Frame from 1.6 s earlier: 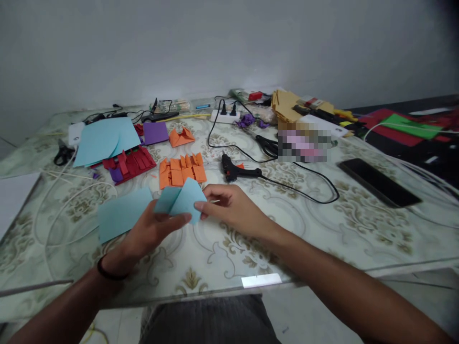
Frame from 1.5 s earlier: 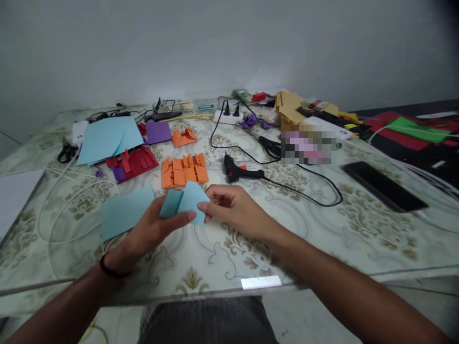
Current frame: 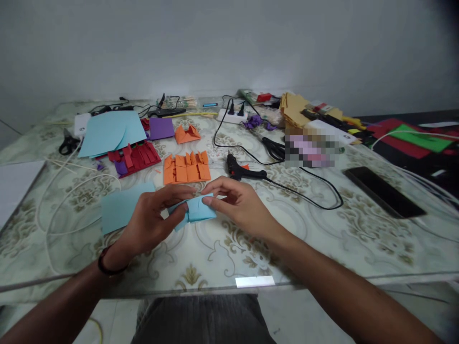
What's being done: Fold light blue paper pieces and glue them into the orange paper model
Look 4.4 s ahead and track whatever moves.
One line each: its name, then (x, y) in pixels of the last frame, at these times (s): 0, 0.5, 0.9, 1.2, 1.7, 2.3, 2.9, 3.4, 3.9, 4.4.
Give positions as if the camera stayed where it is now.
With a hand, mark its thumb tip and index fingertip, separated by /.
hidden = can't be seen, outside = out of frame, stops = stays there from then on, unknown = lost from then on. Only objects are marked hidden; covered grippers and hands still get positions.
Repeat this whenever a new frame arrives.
folded light blue paper piece: (195, 209) (195, 210) (194, 216) (192, 219) (193, 217) (196, 231) (192, 204) (200, 204) (194, 202) (199, 210)
left hand: (188, 205)/(196, 196) (182, 205)/(192, 209) (182, 203)/(189, 206) (194, 205)/(196, 211) (194, 205)/(196, 210) (198, 216)/(197, 225) (189, 194)/(185, 198) (193, 211)/(197, 195) (188, 203)/(190, 196) (191, 210)/(195, 207)
right hand: (201, 200)/(202, 195) (204, 200)/(202, 197) (204, 202)/(200, 203) (201, 205)/(196, 205) (199, 205)/(200, 206) (208, 216)/(207, 218) (199, 205)/(206, 208) (208, 192)/(216, 182) (201, 214)/(199, 193) (204, 208)/(199, 199)

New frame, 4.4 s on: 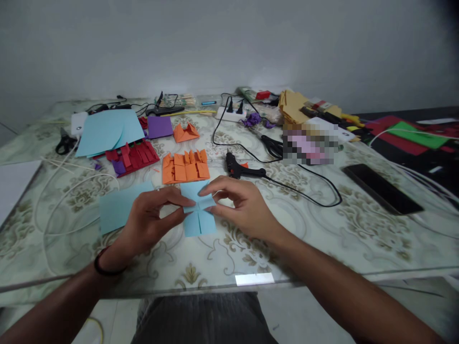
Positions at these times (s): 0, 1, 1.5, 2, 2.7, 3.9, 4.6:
folded light blue paper piece: (198, 209) (199, 212) (198, 210) (198, 212) (198, 213) (187, 216) (190, 212)
left hand: (190, 209)/(194, 206) (191, 198)/(181, 205) (193, 200)/(186, 199) (193, 199)/(181, 207) (200, 204)/(183, 205) (195, 203)/(180, 193) (195, 203)/(186, 196)
right hand: (203, 207)/(198, 197) (200, 203)/(204, 198) (199, 199)/(208, 199) (196, 200)/(210, 201) (197, 203)/(211, 195) (193, 207)/(199, 189) (196, 203)/(204, 187)

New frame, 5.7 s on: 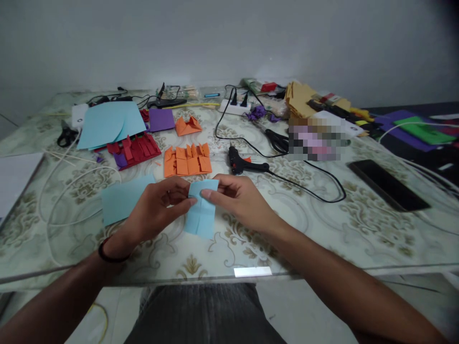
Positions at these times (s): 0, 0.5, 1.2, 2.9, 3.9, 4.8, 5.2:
folded light blue paper piece: (202, 208) (199, 213) (205, 213) (194, 214) (202, 213) (194, 192) (193, 193)
left hand: (198, 202)/(193, 197) (197, 197)/(187, 204) (196, 195)/(189, 201) (197, 200)/(186, 209) (198, 201)/(192, 210) (193, 187)/(190, 191) (188, 184)/(188, 191)
right hand: (198, 193)/(203, 197) (198, 198)/(208, 203) (196, 201)/(211, 197) (195, 198)/(205, 202) (195, 196)/(210, 205) (202, 201)/(196, 177) (208, 201)/(191, 183)

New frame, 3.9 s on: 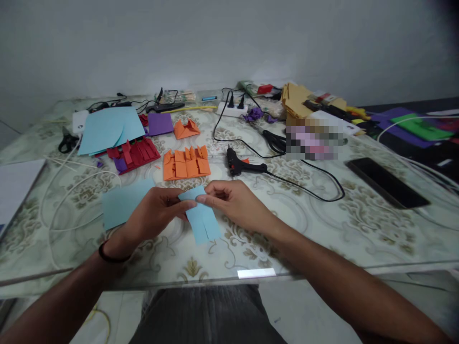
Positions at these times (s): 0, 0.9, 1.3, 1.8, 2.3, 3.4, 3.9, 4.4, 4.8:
folded light blue paper piece: (201, 215) (192, 194) (191, 196) (192, 199) (196, 206) (196, 202) (197, 201) (204, 203) (186, 190)
left hand: (197, 204)/(191, 212) (191, 190)/(189, 194) (186, 187)/(187, 194) (190, 191)/(189, 197) (193, 193)/(190, 210) (186, 187)/(189, 195) (193, 195)/(192, 192) (199, 209)/(200, 204) (187, 188)/(185, 196)
right hand: (194, 199)/(209, 207) (201, 204)/(195, 180) (206, 204)/(189, 186) (204, 203)/(190, 196) (200, 206)/(193, 203) (213, 206)/(192, 196) (205, 206)/(193, 197) (204, 203)/(199, 198) (204, 196)/(203, 183)

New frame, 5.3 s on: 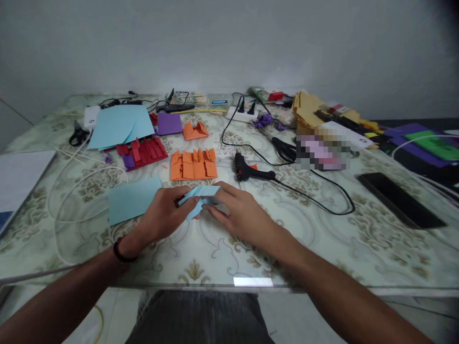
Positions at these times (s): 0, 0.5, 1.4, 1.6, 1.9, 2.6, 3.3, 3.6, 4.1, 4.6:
folded light blue paper piece: (199, 198) (196, 195) (191, 191) (189, 195) (194, 209) (204, 213) (191, 201) (184, 212) (189, 200) (196, 189)
left hand: (198, 199)/(193, 209) (197, 192)/(200, 195) (180, 188)/(180, 181) (180, 194)/(176, 189) (180, 202)/(180, 203) (183, 212)/(202, 204) (190, 192)/(186, 183) (182, 194)/(184, 193) (183, 192)/(182, 177) (180, 195)/(185, 174)
right hand: (207, 205)/(200, 203) (200, 208)/(204, 205) (193, 190)/(195, 182) (193, 192)/(199, 177) (191, 199)/(195, 189) (200, 200)/(194, 183) (195, 195)/(203, 186) (191, 211)/(199, 202) (196, 200)/(205, 183) (213, 192)/(199, 181)

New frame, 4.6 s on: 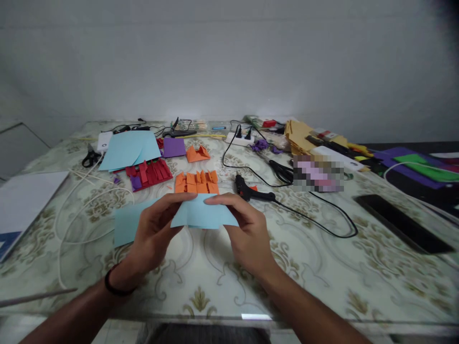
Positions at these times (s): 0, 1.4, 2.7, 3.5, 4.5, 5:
folded light blue paper piece: (204, 212) (206, 225) (207, 236) (204, 231) (205, 236) (207, 234)
left hand: (189, 218)/(193, 198) (202, 213)/(200, 223) (209, 223)/(204, 233) (208, 221)/(203, 228) (203, 219)/(200, 231) (207, 222)/(205, 230)
right hand: (218, 215)/(206, 205) (209, 218)/(217, 224) (209, 222)/(214, 228) (211, 216)/(212, 217) (217, 216)/(216, 215) (212, 218)/(214, 221)

